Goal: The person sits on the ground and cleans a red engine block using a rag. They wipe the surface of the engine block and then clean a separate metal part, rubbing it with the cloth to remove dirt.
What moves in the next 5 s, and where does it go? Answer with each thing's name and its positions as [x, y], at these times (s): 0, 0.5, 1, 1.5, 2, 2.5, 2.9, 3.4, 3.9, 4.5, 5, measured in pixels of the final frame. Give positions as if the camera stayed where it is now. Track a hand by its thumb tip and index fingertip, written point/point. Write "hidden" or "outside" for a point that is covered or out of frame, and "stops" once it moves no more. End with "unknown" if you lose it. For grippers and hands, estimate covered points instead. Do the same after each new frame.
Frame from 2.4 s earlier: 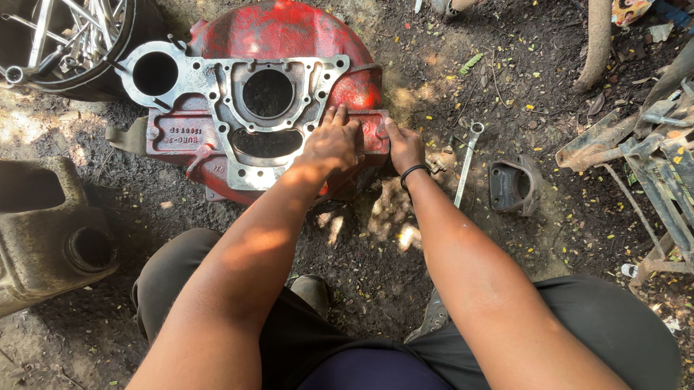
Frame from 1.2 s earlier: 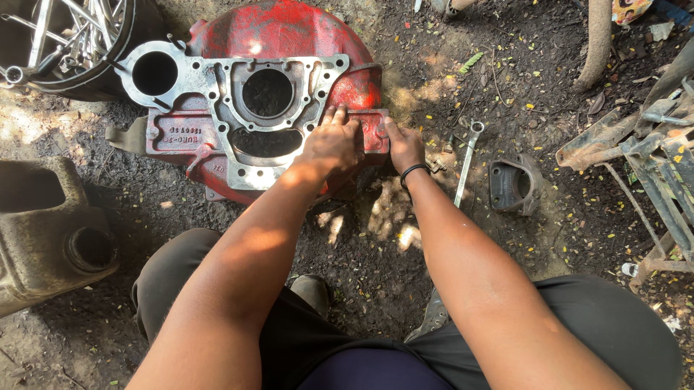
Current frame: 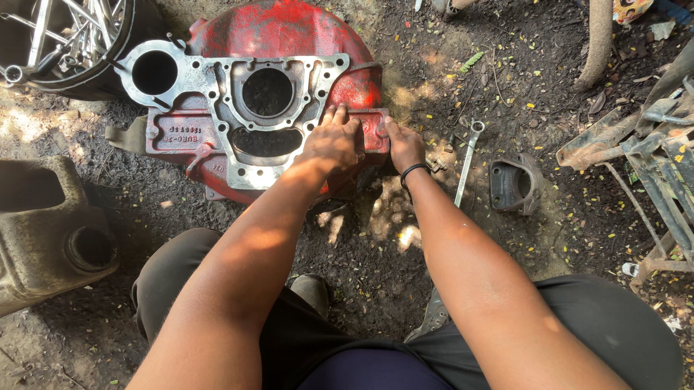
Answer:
handful of small bolts and washers: hidden hidden hidden hidden hidden hidden hidden hidden outside [379, 123] [419, 172]
left hand: [353, 155]/[356, 118] [357, 157]/[356, 118] [359, 158]/[357, 118] [358, 157]/[357, 117] [351, 154]/[357, 117] [361, 132]/[356, 109] outside/[294, 17] outside outside [387, 107]/[395, 101] [438, 183]/[424, 166]
right hand: [389, 119]/[388, 137] [388, 119]/[390, 138] [389, 120]/[388, 133] [388, 120]/[388, 135] [388, 121]/[388, 130] [389, 120]/[389, 136] [378, 118]/[382, 136] [374, 111]/[382, 124] [374, 111]/[385, 125] [386, 117]/[384, 123] [425, 169]/[424, 173]

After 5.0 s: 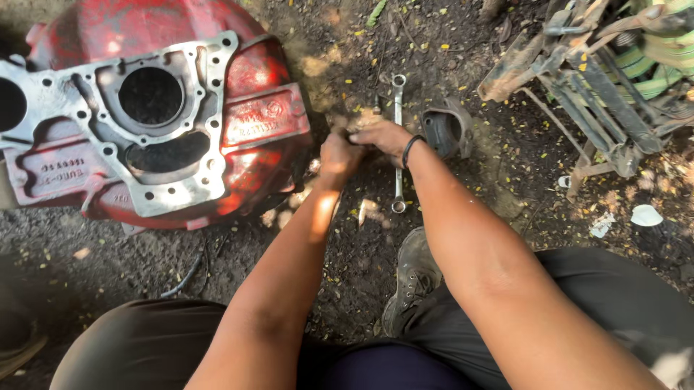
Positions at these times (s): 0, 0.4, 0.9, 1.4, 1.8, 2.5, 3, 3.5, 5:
handful of small bolts and washers: [349, 141] [351, 167] [339, 183] [336, 181] [327, 177] [339, 168] [338, 161] hidden hidden
left hand: [370, 147]/[352, 134] [355, 160]/[356, 153] [342, 190]/[334, 180] [333, 163]/[340, 169] [323, 158]/[333, 162] [332, 154]/[340, 165] [333, 148]/[338, 162] [346, 127]/[343, 128] [304, 113]/[294, 103]
right hand: [353, 137]/[354, 141] [356, 145]/[360, 154] [357, 168]/[364, 161] [359, 162]/[366, 155] [337, 151]/[343, 156] [340, 164]/[343, 157] [347, 165]/[348, 157] [346, 106]/[347, 109] [312, 133]/[320, 129]

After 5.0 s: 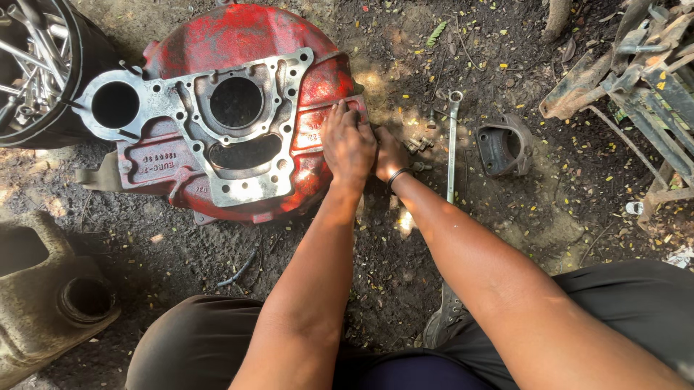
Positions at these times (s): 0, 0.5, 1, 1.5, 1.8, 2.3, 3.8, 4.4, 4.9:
tan cast-metal mounting bracket: hidden hidden hidden hidden hidden [340, 3] [396, 55] [386, 64] [397, 89]
left hand: [362, 120]/[353, 110] [362, 122]/[354, 112] [362, 116]/[354, 111] [346, 107]/[338, 94] [336, 106]/[326, 90] [342, 102]/[329, 84] [343, 101]/[326, 82] [344, 108]/[329, 88] [343, 112]/[328, 93]
right hand: [364, 140]/[372, 137] [362, 143]/[373, 136] [364, 142]/[373, 138] [374, 123]/[377, 133] [419, 91]/[413, 103] [409, 88]/[410, 99] [420, 64]/[416, 67] [403, 69]/[404, 65] [419, 98]/[413, 81]

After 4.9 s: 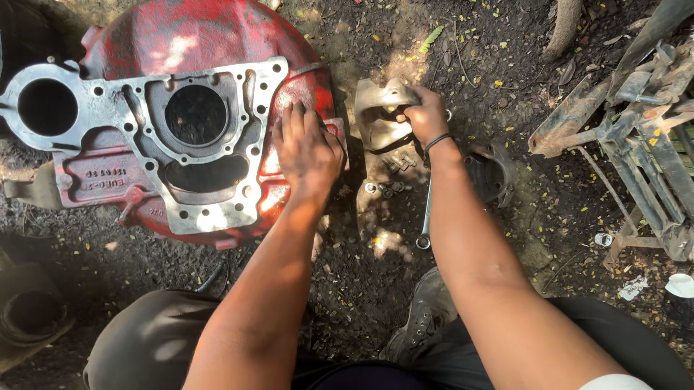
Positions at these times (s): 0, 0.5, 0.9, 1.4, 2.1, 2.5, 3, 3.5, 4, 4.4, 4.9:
tan cast-metal mounting bracket: [385, 113] [377, 137] [372, 143] [367, 145] [361, 114] [384, 85] [383, 111] [383, 108] [379, 148] [371, 165] [371, 166]
left hand: [325, 132]/[309, 110] [321, 134]/[307, 113] [320, 134]/[307, 112] [318, 134]/[305, 113] [320, 132]/[304, 111] [322, 135]/[305, 112] [323, 134]/[307, 112] [351, 175]/[314, 127] [341, 184]/[314, 127] [315, 162]/[311, 127] [318, 162]/[314, 127]
right hand: [407, 111]/[401, 92] [402, 122]/[393, 112] [391, 138]/[388, 117] [364, 134]/[389, 127] [373, 103]/[385, 107] [420, 77]/[412, 83] [387, 96]/[399, 99] [390, 97]/[399, 95] [398, 131]/[404, 115] [390, 146]/[386, 137] [385, 142]/[386, 137]

